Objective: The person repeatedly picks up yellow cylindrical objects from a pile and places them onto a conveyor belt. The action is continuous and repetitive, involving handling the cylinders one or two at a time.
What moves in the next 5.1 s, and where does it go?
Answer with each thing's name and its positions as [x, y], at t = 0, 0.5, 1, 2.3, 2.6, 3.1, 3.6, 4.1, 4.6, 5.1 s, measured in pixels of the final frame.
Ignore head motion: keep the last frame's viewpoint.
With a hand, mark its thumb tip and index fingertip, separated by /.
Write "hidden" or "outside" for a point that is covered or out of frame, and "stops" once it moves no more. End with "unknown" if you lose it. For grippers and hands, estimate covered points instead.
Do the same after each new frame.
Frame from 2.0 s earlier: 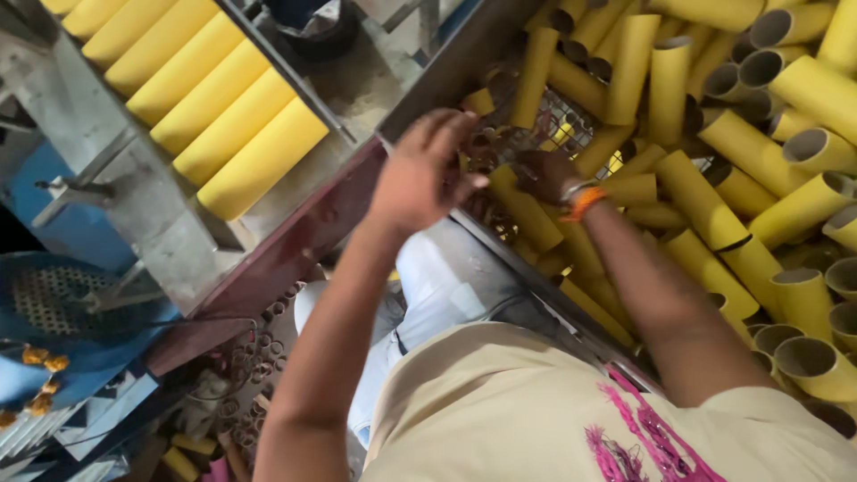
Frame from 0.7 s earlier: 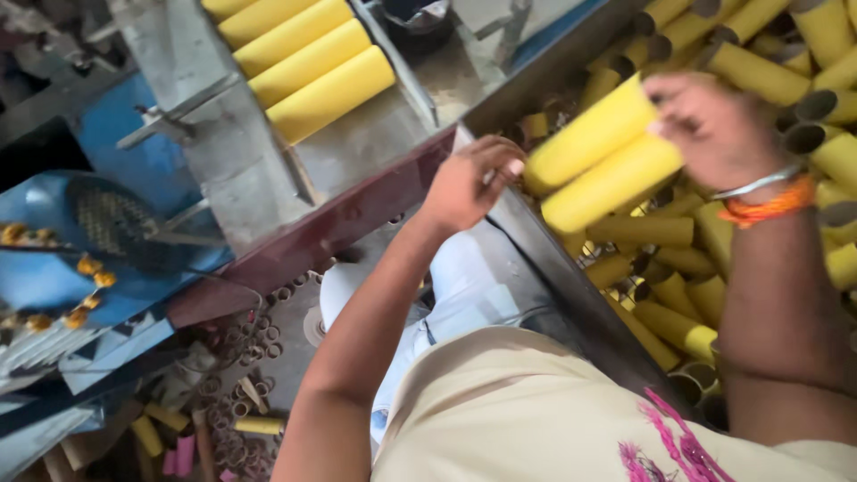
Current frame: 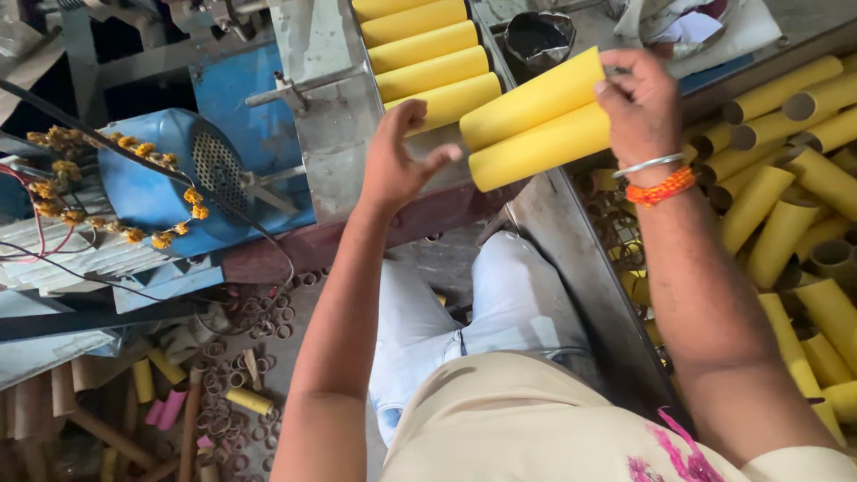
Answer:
pair of yellow cardboard tubes: [538, 122] [463, 138] [413, 25] stops
pair of yellow cardboard tubes: hidden hidden hidden hidden [597, 306] [624, 100] [453, 118] [433, 86] stops
left hand: [457, 157]/[422, 109] [465, 188]/[456, 105] [620, 235]/[637, 185] [620, 224]/[618, 203] [620, 225]/[622, 204] [508, 127]/[484, 84] [444, 161]/[429, 96] [637, 237]/[651, 189] [624, 231]/[617, 205] [648, 228]/[644, 204]
right hand: [597, 88]/[601, 63] [587, 108]/[591, 98] [657, 277]/[670, 266] [660, 249]/[658, 234] [616, 268]/[611, 252] [710, 78]/[734, 46] [581, 115]/[582, 109] [682, 254]/[696, 235] [739, 238]/[756, 219] [727, 236]/[719, 228]

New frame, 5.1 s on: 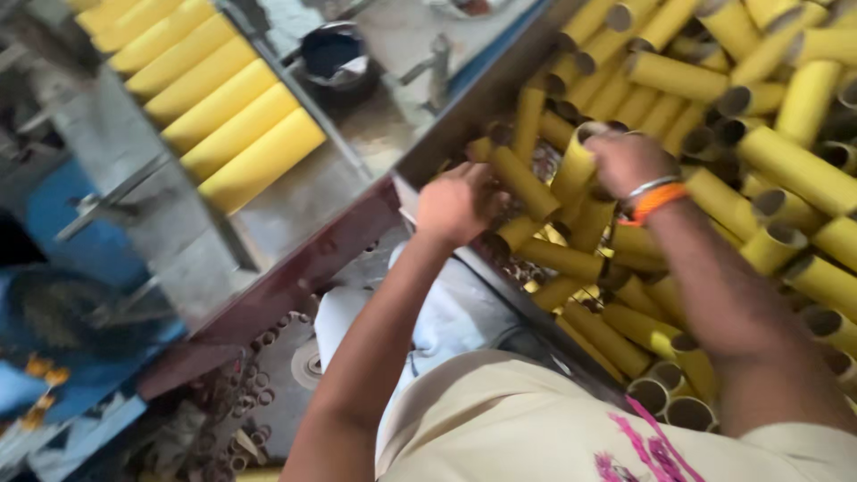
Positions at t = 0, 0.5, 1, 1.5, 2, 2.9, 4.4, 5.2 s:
pair of yellow cardboard tubes: [578, 171] [445, 127] [315, 173] [258, 195] [183, 95] stops
pair of yellow cardboard tubes: hidden hidden hidden hidden [508, 191] [527, 116] [229, 151] [229, 151]
left hand: [506, 195]/[493, 172] [261, 212]/[236, 184] [301, 235]/[203, 160] [343, 200]/[290, 142] [479, 202]/[468, 171] [365, 206]/[372, 202] [378, 204]/[340, 140] [498, 222]/[489, 203]
right hand: [599, 153]/[589, 148] [475, 95]/[476, 80] [284, 147]/[271, 125] [551, 128]/[549, 136] [539, 201]/[539, 182] [597, 102]/[593, 70] [526, 186]/[519, 169] [572, 241]/[583, 228]

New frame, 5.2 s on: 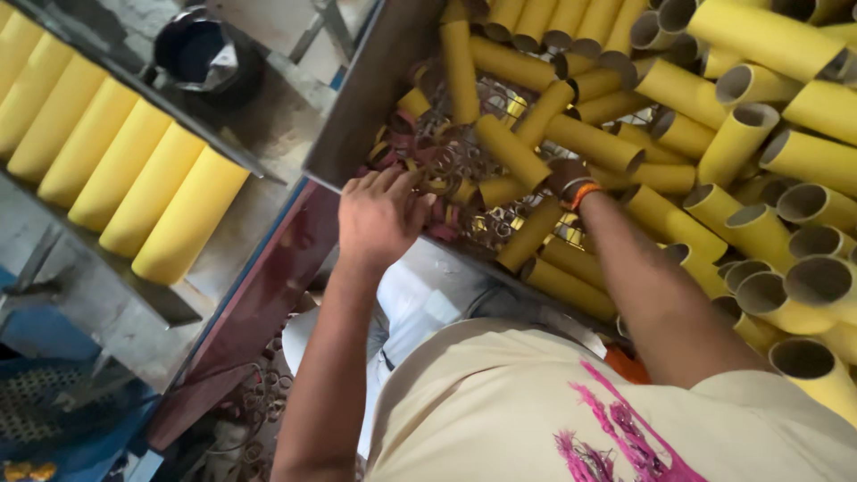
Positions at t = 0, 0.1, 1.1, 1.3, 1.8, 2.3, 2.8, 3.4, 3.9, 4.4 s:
pair of yellow cardboard tubes: [509, 166] [505, 165] [230, 192] [223, 225] [187, 232] [127, 210] stops
pair of yellow cardboard tubes: hidden hidden hidden hidden hidden [435, 84] [459, 55] [410, 119] [193, 252] [137, 266]
left hand: [429, 197]/[416, 179] [426, 198]/[414, 185] [125, 297]/[112, 286] [154, 291]/[123, 271] [228, 270]/[142, 218] [404, 180]/[378, 128] [409, 165]/[393, 141] [387, 225]/[397, 208] outside outside
right hand: [534, 185]/[543, 169] [544, 187]/[539, 174] [266, 152]/[241, 126] [246, 182]/[219, 171] [289, 137]/[264, 137] [493, 132]/[504, 112] [489, 87]/[502, 80] [550, 25]/outside [365, 79]/[350, 38] [228, 140]/[192, 107]

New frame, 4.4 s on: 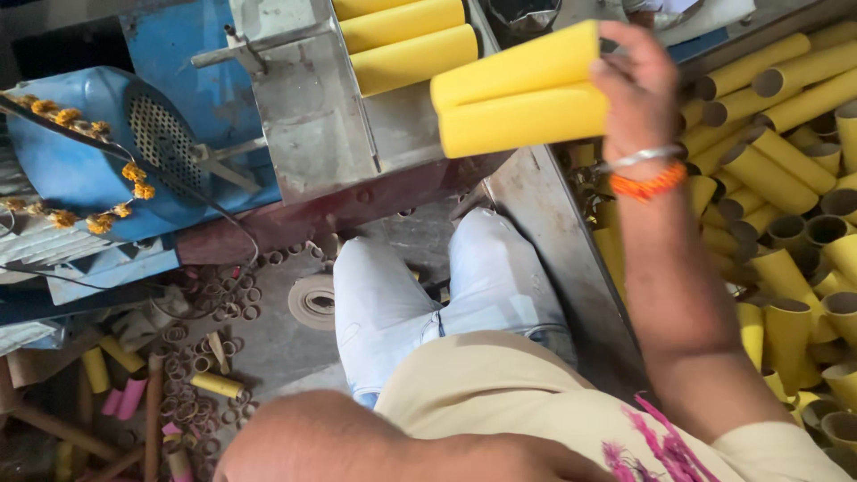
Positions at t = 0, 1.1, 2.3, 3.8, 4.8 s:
pair of yellow cardboard tubes: [520, 91] outside stops
pair of yellow cardboard tubes: hidden hidden [658, 214] [431, 42] [431, 42]
left hand: outside [627, 241]/[637, 210] [615, 252]/[626, 219] [650, 209]/[664, 154] [646, 195]/[642, 178]
right hand: [593, 68]/[603, 31] [591, 227]/[599, 212] [691, 199]/[696, 195] [622, 226]/[636, 207] [605, 207]/[610, 192]

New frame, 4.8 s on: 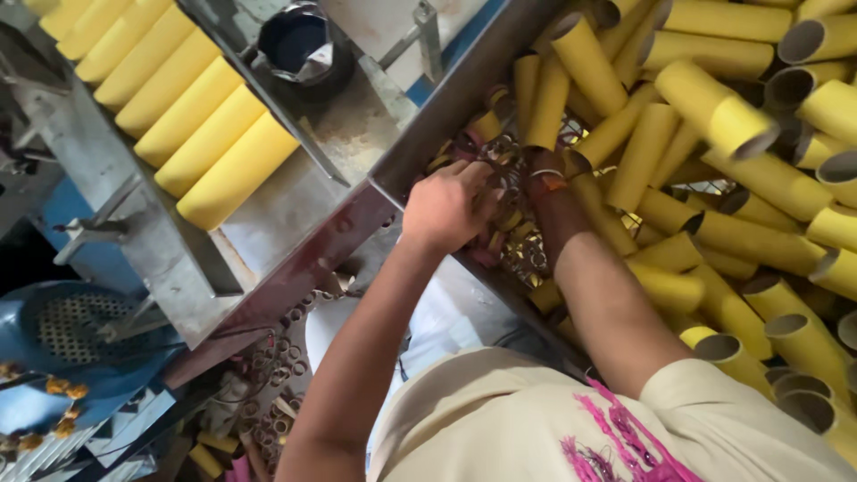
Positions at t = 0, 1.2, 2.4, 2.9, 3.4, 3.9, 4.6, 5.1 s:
pair of yellow cardboard tubes: hidden [255, 215] [195, 181] stops
pair of yellow cardboard tubes: hidden hidden hidden [665, 128] [538, 95] [274, 178] [197, 176] [197, 176]
left hand: [499, 194]/[488, 176] [304, 255]/[216, 178] [474, 217]/[460, 186] [473, 215]/[462, 193] [405, 254]/[404, 251] [232, 265]/[156, 236] [375, 226]/[343, 166] [457, 216]/[438, 203]
right hand: [530, 163]/[531, 143] [314, 153]/[281, 153] [559, 115]/[587, 90] [703, 136]/[742, 118] [632, 58]/[658, 12] [307, 120]/[294, 86] [576, 166]/[586, 149] [576, 203]/[565, 167]

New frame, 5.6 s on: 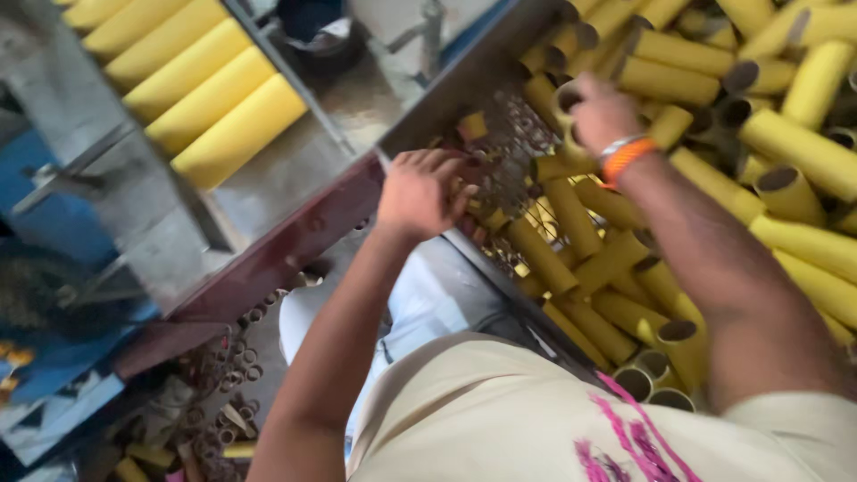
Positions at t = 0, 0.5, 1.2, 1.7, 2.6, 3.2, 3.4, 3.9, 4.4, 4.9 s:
pair of yellow cardboard tubes: [573, 123] [441, 90] [283, 151] [208, 145] stops
pair of yellow cardboard tubes: hidden hidden hidden hidden hidden [544, 147] [565, 120] [325, 121] [241, 179] [225, 146]
left hand: [472, 188]/[462, 162] [431, 293]/[434, 247] [414, 322]/[410, 316] [407, 343]/[400, 318] [385, 332]/[357, 294] [379, 306]/[361, 277] [320, 283]/[294, 261] [163, 218]/[120, 193] [269, 223]/[200, 155] [244, 202]/[175, 142]
right hand: [581, 118]/[577, 108] [526, 62]/[521, 62] [342, 116]/[323, 108] [380, 88]/[346, 72] [520, 247]/[514, 229] [578, 145]/[591, 136] [621, 97]/[638, 68] [378, 68]/[370, 28] [304, 110]/[301, 99] [559, 186]/[569, 159]

